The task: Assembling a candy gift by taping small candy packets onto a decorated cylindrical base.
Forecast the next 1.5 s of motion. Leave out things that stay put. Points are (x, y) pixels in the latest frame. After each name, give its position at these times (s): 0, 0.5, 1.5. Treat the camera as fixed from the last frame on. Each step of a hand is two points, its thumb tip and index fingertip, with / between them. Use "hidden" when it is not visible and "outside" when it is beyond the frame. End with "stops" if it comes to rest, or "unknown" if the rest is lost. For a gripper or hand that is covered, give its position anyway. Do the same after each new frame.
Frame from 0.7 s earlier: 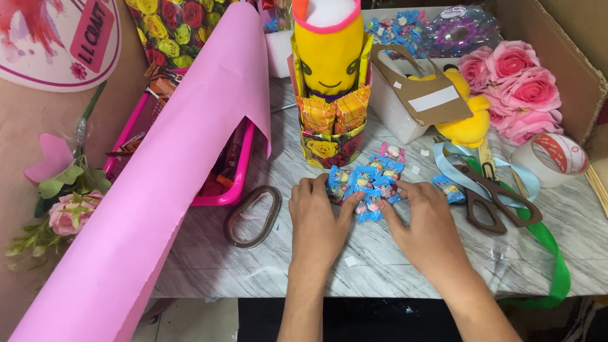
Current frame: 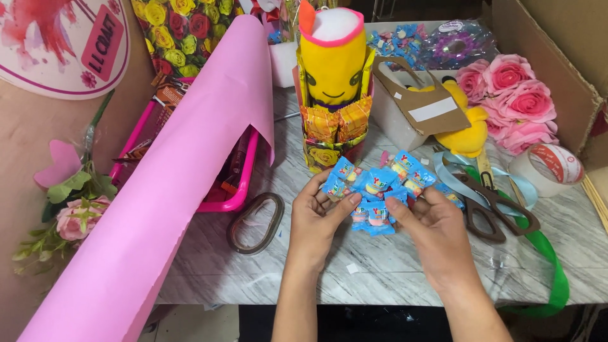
bunch of blue candy packets: (376, 190) (374, 189) (364, 206)
left hand: (359, 199)/(342, 170) (353, 187)/(354, 178) (361, 198)/(358, 186)
right hand: (390, 203)/(392, 192) (389, 192)/(386, 183) (380, 195)/(375, 192)

